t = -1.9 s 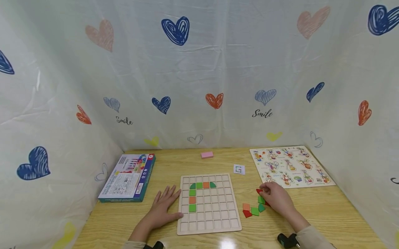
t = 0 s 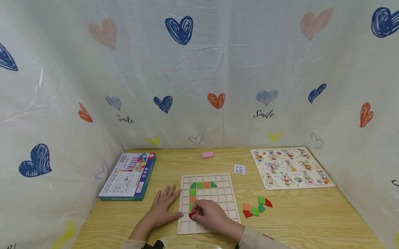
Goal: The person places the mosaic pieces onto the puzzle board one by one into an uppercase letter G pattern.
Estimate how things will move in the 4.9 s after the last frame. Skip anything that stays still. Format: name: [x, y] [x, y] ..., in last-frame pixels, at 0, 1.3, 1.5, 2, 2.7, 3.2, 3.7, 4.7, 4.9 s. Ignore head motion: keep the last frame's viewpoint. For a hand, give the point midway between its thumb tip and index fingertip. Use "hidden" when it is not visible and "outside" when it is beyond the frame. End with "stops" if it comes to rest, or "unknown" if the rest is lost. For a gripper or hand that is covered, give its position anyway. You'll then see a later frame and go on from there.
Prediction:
light green square tile: [262, 201] [262, 201] [262, 201] [262, 201] [262, 200] [261, 198] [253, 195] [202, 214] [200, 216]
right hand: [189, 218] [193, 219] [197, 215] [224, 203] [259, 201] [259, 200] [251, 196] [199, 215] [198, 217]

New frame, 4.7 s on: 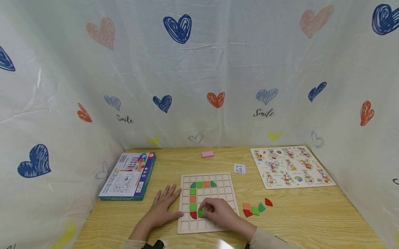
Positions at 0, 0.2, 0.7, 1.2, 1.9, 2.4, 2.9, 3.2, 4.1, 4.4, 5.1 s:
orange square tile: [247, 206] [247, 206] [247, 206] [247, 206] [247, 206] [248, 201] [243, 200] [229, 205] [208, 215] stops
right hand: [199, 215] [197, 217] [198, 216] [213, 210] [243, 205] [246, 204] [240, 201] [227, 205] [206, 217] [207, 215] [244, 205]

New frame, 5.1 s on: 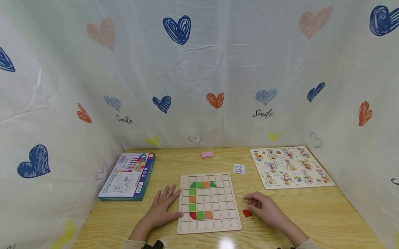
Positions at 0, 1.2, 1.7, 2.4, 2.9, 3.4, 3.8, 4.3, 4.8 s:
teal quarter-circle tile: hidden [263, 206] [248, 203] [220, 211] [215, 217] stops
right hand: [244, 205] [258, 210] [244, 204] [217, 213] [212, 219] [213, 218] [213, 218] [218, 214] [246, 208]

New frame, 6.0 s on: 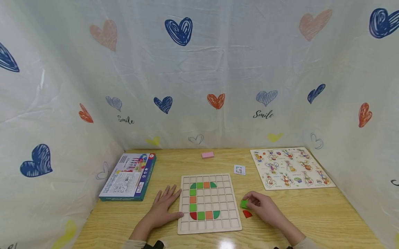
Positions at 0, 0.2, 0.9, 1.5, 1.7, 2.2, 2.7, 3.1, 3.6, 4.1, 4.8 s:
light green square tile: [244, 204] [234, 204] [215, 206] stops
red quarter-circle tile: [247, 214] [247, 214] [247, 214] [247, 214] [247, 214] [247, 214] [247, 213] [237, 206] [217, 198] stops
right hand: [243, 204] [233, 204] [214, 207] [217, 206] [224, 205] [243, 210] [244, 216] [235, 205] [215, 198] stops

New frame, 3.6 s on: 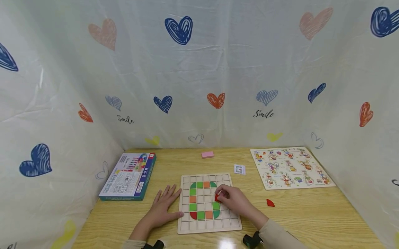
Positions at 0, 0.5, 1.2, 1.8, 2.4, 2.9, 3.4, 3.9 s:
red quarter-circle tile: [270, 203] [270, 203] [270, 203] [269, 203] [268, 202] [263, 202] [243, 195] hidden
right hand: [215, 198] [212, 198] [213, 199] [245, 198] [265, 204] [262, 205] [242, 198] unknown

